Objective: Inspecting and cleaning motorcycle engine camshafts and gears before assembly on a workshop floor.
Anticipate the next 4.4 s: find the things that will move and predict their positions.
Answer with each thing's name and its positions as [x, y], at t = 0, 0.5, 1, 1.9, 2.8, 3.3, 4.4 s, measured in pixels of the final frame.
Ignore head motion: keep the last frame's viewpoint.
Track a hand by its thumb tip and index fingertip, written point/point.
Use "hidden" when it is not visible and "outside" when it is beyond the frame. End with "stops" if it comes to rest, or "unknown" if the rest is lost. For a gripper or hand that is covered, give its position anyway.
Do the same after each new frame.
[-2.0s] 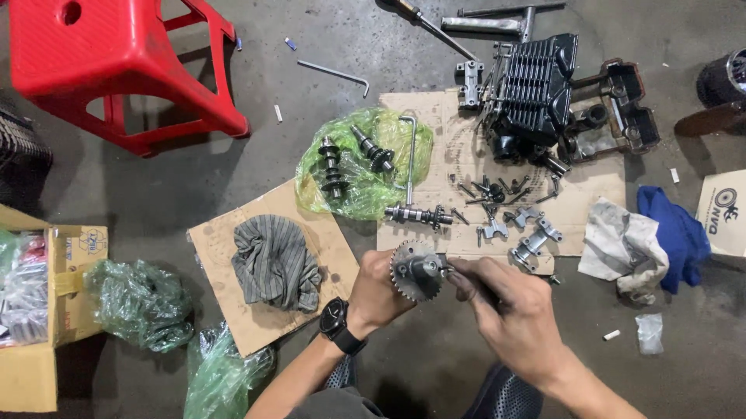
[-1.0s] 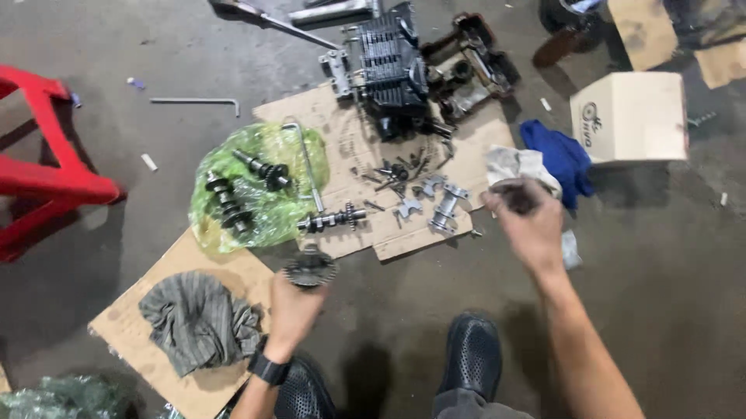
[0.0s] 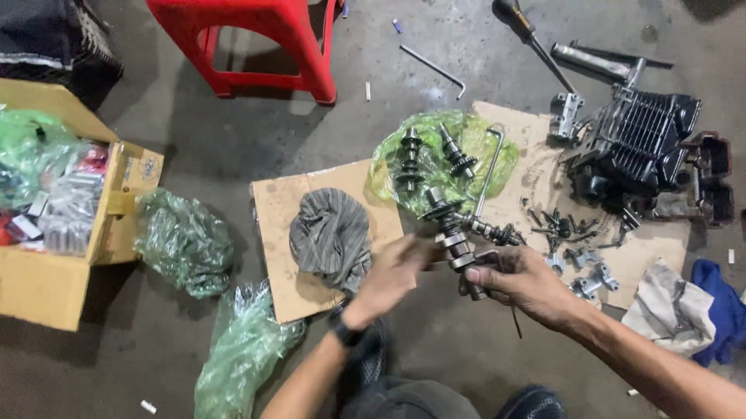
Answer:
camshaft with timing gear: [452, 239] [426, 223] [410, 226] [363, 262] [380, 262] [380, 262] [434, 290]
grey striped rag: [331, 239] [330, 257] [357, 275] [320, 226] [321, 230] [334, 229] [398, 246]
small hex key: [514, 317] [465, 274] [437, 265] [409, 260] [399, 245] [403, 252] [458, 255]
small gear bolt: hidden hidden hidden [382, 256] [395, 252] [399, 258] hidden
small gear bolt: hidden hidden hidden [345, 268] [365, 273] [363, 268] hidden
left hand: [425, 254]/[430, 237] [276, 281]/[284, 271] [350, 309]/[340, 283] [380, 265]/[369, 245] [390, 262]/[383, 243] [395, 270]/[390, 251] [445, 323]/[442, 275]
right hand: [468, 277]/[470, 283] [436, 263]/[429, 254] [417, 263]/[416, 241] [425, 264]/[412, 268] [406, 253]/[403, 258] [415, 261]/[412, 260] [395, 156]/[392, 149]

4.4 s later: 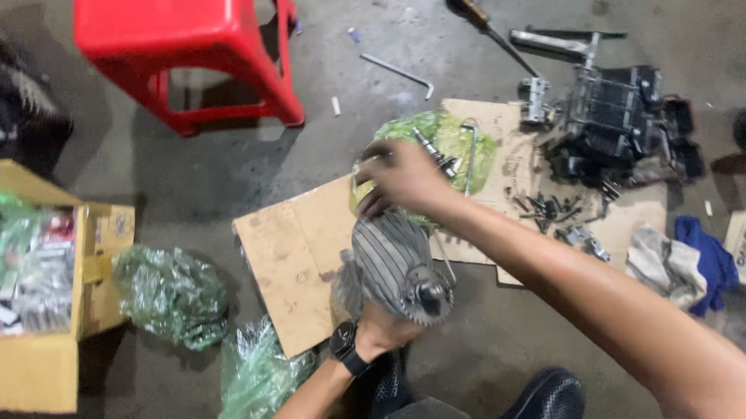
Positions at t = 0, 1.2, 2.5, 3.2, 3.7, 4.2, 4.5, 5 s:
camshaft with timing gear: [425, 296] [366, 254] [390, 267] [331, 265] [345, 261] [366, 239] [387, 256] [386, 262]
grey striped rag: [382, 256] [351, 231] [368, 253] [353, 251] [372, 259] [376, 262] [372, 241] [370, 244]
small hex key: [444, 258] hidden hidden [412, 249] [415, 237] [413, 230] [428, 224] [451, 228]
left hand: [441, 328]/[431, 280] [410, 242]/[405, 229] [398, 279]/[382, 257] [366, 286]/[358, 256] [377, 284]/[371, 259] [391, 268]/[383, 244] [396, 290]/[398, 269] [400, 292]/[394, 261]
right hand: [366, 168]/[362, 160] [418, 242]/[394, 246] [354, 200]/[368, 211] [455, 235]/[410, 209] [465, 212]/[431, 193] [467, 246]/[439, 222] [461, 185]/[444, 197] [473, 189]/[456, 194]

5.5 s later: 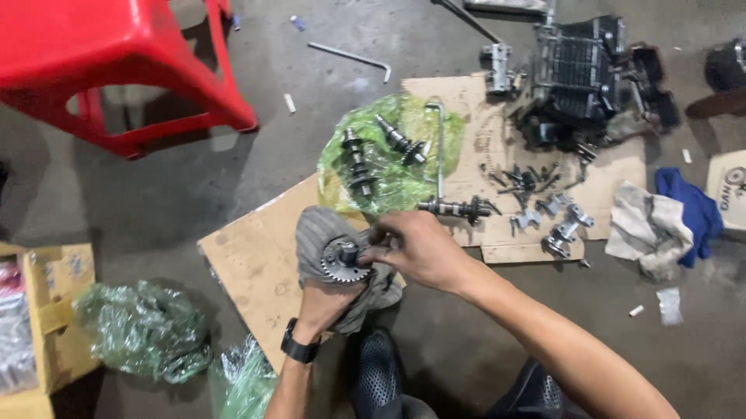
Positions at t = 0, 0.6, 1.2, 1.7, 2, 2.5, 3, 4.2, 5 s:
camshaft with timing gear: [345, 258] [347, 263] [350, 263] [354, 266] [356, 266] [358, 267] [354, 267] [331, 259] [334, 246]
grey striped rag: [332, 247] [330, 245] [325, 247] [330, 252] [329, 255] [330, 255] [328, 260] [285, 255] [276, 252]
small hex key: hidden hidden hidden hidden hidden hidden hidden [399, 233] [335, 256]
small gear bolt: [362, 257] [371, 257] [373, 256] [372, 261] [373, 261] [377, 260] hidden [401, 193] [401, 193]
left hand: [363, 283]/[354, 259] [361, 287]/[357, 262] [361, 288]/[357, 262] [362, 290]/[361, 273] [362, 289]/[361, 273] [365, 291]/[363, 275] [363, 290]/[361, 272] [342, 278]/[333, 261] [343, 264]/[339, 263]
right hand: [368, 256]/[373, 243] [370, 261]/[374, 245] [371, 265]/[371, 250] [370, 270]/[372, 256] [373, 271]/[373, 254] [376, 268]/[376, 256] [396, 234]/[391, 226] [402, 251]/[382, 224] [366, 269]/[350, 252]

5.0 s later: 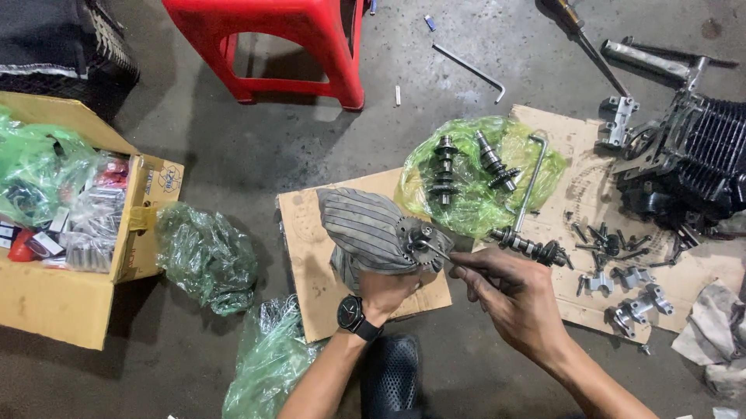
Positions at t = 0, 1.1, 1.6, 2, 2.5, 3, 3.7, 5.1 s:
camshaft with timing gear: [420, 243] [423, 242] [425, 247] [425, 248] [440, 289] [410, 239] [431, 279] [455, 261]
grey striped rag: [365, 230] [373, 227] [375, 230] [380, 233] [405, 245] [396, 239] [416, 242] [432, 227]
small hex key: [438, 251] [441, 246] [437, 251] [435, 251] [467, 256] [460, 246] [451, 230] [495, 232]
left hand: [424, 263]/[419, 261] [433, 271]/[424, 256] [439, 275]/[427, 254] [437, 274]/[429, 250] [460, 297]/[456, 278] [425, 266]/[426, 253] [450, 289]/[443, 254] [464, 284]/[454, 245]
right hand: [465, 274]/[454, 253] [475, 277]/[449, 246] [468, 276]/[445, 249] [465, 275]/[445, 250] [514, 157]/[492, 172] [454, 263]/[438, 240] [461, 172]/[436, 172] [523, 186]/[485, 190]

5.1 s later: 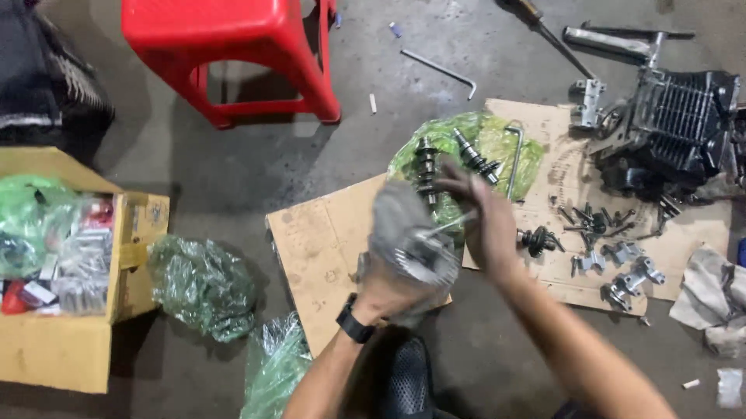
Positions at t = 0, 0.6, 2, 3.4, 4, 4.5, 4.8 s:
camshaft with timing gear: [425, 257] [456, 252] [415, 251] [425, 262] [423, 254] [414, 253] [405, 256]
grey striped rag: [400, 227] [404, 234] [374, 231] [391, 230] [393, 237] [386, 237] [379, 241]
small hex key: [450, 225] [452, 213] [432, 239] [429, 252] [483, 231] [526, 190] [506, 193]
left hand: [437, 278]/[424, 242] [448, 278]/[437, 245] [420, 271]/[413, 249] [422, 274]/[416, 262] [421, 275]/[417, 262] [413, 276]/[407, 262] [405, 277]/[399, 261]
right hand: [468, 179]/[436, 186] [419, 161]/[404, 176] [449, 249]/[441, 232] [437, 263]/[439, 247] [474, 218]/[465, 204] [516, 194]/[521, 189] [501, 202]/[506, 192]

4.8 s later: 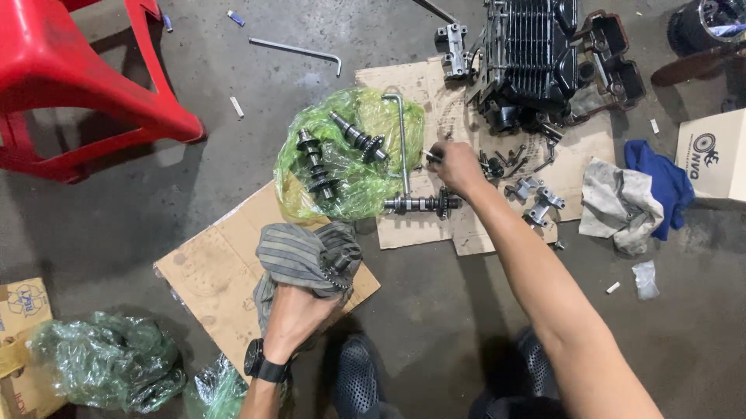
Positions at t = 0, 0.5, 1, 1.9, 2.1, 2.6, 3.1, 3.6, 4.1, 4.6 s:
camshaft with timing gear: [337, 261] [302, 254] [312, 247] [288, 234] stops
grey striped rag: [298, 258] [284, 263] [304, 253] [285, 250] stops
small hex key: [432, 155] [467, 148] [445, 138] [494, 165] [491, 170] [471, 186] [472, 186] [453, 194] [409, 160] [454, 165]
small gear bolt: hidden hidden hidden hidden [426, 179] [441, 200] [444, 205] [433, 209] [424, 181] [417, 156]
left hand: [340, 286]/[331, 269] [307, 278]/[295, 273] [305, 279]/[277, 269] [419, 136]/[428, 124] [435, 160]/[432, 151] [450, 196]/[450, 187] [447, 206]/[448, 193] [431, 207]/[435, 201] [364, 222]/[368, 217] [271, 251]/[275, 257]
right hand: [429, 166]/[433, 153] [460, 152]/[461, 141] [449, 143]/[451, 137] [483, 161]/[477, 163] [478, 168]/[475, 168] [465, 189]/[465, 184] [464, 203]/[469, 192] [447, 210]/[448, 196] [412, 167]/[412, 162] [465, 164]/[465, 165]

